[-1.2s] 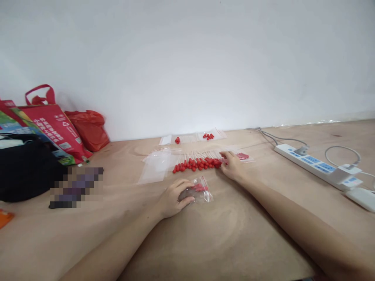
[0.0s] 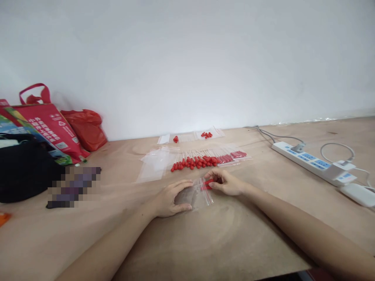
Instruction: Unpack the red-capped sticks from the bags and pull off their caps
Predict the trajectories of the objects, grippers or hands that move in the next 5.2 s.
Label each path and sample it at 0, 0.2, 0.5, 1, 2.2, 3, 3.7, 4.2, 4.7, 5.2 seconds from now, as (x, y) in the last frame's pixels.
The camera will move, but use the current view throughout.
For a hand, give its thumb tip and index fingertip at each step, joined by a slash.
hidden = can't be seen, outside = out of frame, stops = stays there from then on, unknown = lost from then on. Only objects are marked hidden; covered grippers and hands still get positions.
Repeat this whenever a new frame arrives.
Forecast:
clear zip bag: (196, 195) (196, 195) (191, 195) (190, 196) (157, 165) (157, 164) (154, 163) hidden hidden hidden
clear zip bag: (232, 157) (232, 157) (232, 157) (232, 157) (232, 157) (228, 157) (214, 176) (194, 213) (193, 215) (192, 216)
few red-capped sticks: (203, 187) (206, 186) (211, 191) (217, 183) (174, 166) hidden hidden hidden hidden hidden
bunch of red-capped sticks: hidden hidden hidden hidden hidden hidden (218, 172) (199, 203) (198, 206) (198, 206)
left hand: (191, 208)/(194, 185) (191, 208)/(195, 185) (188, 207)/(192, 187) (183, 204)/(187, 191) (153, 172)/(151, 166) (154, 170)/(154, 170) (156, 169)/(157, 168) (195, 186)/(200, 180) (200, 186)/(205, 188) (202, 187)/(202, 188)
right hand: (208, 187)/(206, 180) (206, 192)/(206, 186) (215, 185)/(215, 175) (220, 188)/(218, 183) (171, 164)/(173, 163) (240, 161)/(235, 155) (223, 158)/(225, 164) (202, 189)/(206, 189) (201, 192)/(207, 192) (202, 195)/(208, 194)

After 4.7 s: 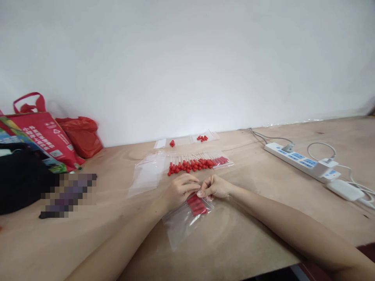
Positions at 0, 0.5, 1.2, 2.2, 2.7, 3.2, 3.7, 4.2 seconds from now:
clear zip bag: (187, 216) (186, 218) (186, 216) (187, 210) (192, 203) (191, 199) stops
bunch of red-capped sticks: (195, 208) (194, 209) (193, 206) (194, 200) (197, 200) (194, 194) (196, 194) (200, 192)
left hand: (196, 189)/(201, 190) (198, 190)/(198, 190) (194, 188)/(194, 192) (190, 185)/(195, 188) (191, 210)/(194, 187) (190, 202)/(194, 186) (190, 202)/(194, 188) (191, 203)/(194, 190)
right hand: (196, 195)/(203, 195) (198, 197)/(204, 196) (202, 195)/(201, 194) (208, 192)/(207, 196) (204, 198)/(201, 193) (203, 198)/(200, 191) (205, 203)/(204, 192) (207, 200)/(203, 191)

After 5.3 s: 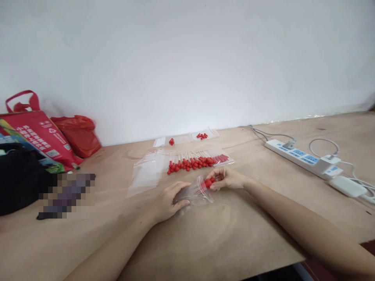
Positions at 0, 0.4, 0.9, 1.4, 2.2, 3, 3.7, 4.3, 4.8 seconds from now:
clear zip bag: (193, 197) (191, 199) (190, 200) (189, 199) (188, 199) (189, 200) (185, 205) (145, 172) (144, 173)
bunch of red-capped sticks: (204, 185) (209, 181) (221, 153) (203, 155) (179, 159) hidden hidden hidden hidden
red-capped stick: hidden (195, 192) (195, 192) (195, 192) (195, 192) (195, 190) (210, 151) (181, 161) hidden
left hand: (188, 201)/(192, 186) (187, 205)/(194, 189) (186, 206)/(193, 192) (187, 206)/(193, 192) (187, 207)/(194, 192) (188, 208)/(193, 190) (184, 195)/(182, 185) (138, 169)/(133, 170) (164, 164)/(162, 163)
right hand: (212, 190)/(208, 182) (216, 182)/(211, 176) (227, 153)/(227, 152) (201, 157)/(200, 155) (178, 157)/(175, 157) (204, 191)/(202, 188) (210, 152)/(214, 151) (181, 162)/(178, 162) (216, 152)/(221, 150)

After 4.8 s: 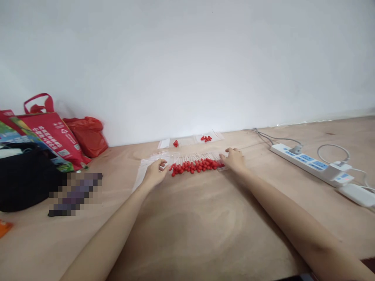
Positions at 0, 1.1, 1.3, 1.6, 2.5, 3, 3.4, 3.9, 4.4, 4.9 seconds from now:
clear zip bag: (223, 162) (216, 203) (201, 210) (196, 207) (197, 209) (195, 209) (195, 208) (195, 208) (195, 202) (204, 201)
bunch of red-capped sticks: hidden (215, 200) (199, 201) (195, 200) (199, 204) (198, 202) (197, 202) (198, 201) (197, 197) (199, 198)
left hand: (169, 166)/(167, 164) (181, 177)/(182, 173) (196, 193)/(199, 190) (201, 198)/(204, 188) (208, 190)/(208, 194) (203, 187)/(204, 194) (203, 187)/(204, 193) (205, 189)/(207, 193) (200, 183)/(202, 188) (196, 213)/(196, 188)
right hand: (221, 155)/(225, 153) (212, 191)/(211, 183) (200, 187)/(201, 179) (208, 194)/(212, 195) (206, 199)/(214, 198) (211, 197)/(209, 194) (211, 194)/(210, 195) (214, 191)/(211, 195) (213, 195)/(214, 200) (213, 195)/(210, 196)

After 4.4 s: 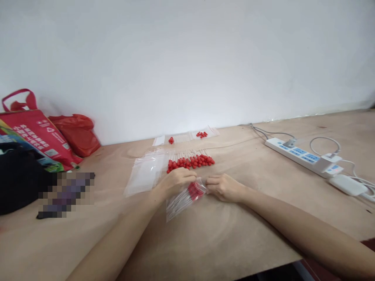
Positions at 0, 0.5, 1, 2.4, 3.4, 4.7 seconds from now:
clear zip bag: (185, 199) (193, 198) (195, 194) (192, 189) stops
bunch of red-capped sticks: (191, 194) (194, 194) (199, 191) (226, 162) (216, 159) hidden
few red-capped sticks: hidden hidden hidden (195, 187) (195, 187) (206, 184)
left hand: (194, 180)/(196, 184) (190, 209)/(190, 185) (191, 200)/(195, 182) (188, 198)/(190, 182) stops
right hand: (207, 191)/(209, 195) (207, 190)/(204, 192) (206, 200)/(204, 185) (232, 162)/(230, 157) (217, 154)/(216, 160) (206, 190)/(208, 185)

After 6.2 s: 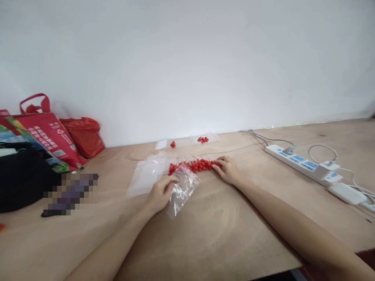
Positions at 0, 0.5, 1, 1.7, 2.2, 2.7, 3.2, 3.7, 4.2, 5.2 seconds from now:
clear zip bag: (182, 188) (151, 174) (147, 177) stops
thin pale stick: hidden hidden hidden hidden hidden (209, 159) (210, 157) (192, 182) (191, 186) (184, 177)
red stick cap: hidden hidden hidden hidden hidden (212, 163) (213, 159) (200, 180) (199, 185) (205, 175)
left hand: (173, 182)/(176, 181) (144, 178)/(144, 176) (160, 176)/(158, 167) (180, 205)/(185, 191) (180, 200)/(183, 189) (183, 194)/(186, 184) (182, 193)/(185, 179) (190, 185)/(191, 181) (190, 186)/(190, 188) (179, 183)/(185, 178)
right hand: (214, 166)/(212, 163) (216, 166)/(214, 165) (209, 184)/(207, 180) (209, 202)/(202, 184) (209, 188)/(206, 184) (204, 160)/(207, 160) (212, 161)/(209, 160) (203, 182)/(200, 180) (197, 187)/(198, 186) (206, 176)/(201, 174)

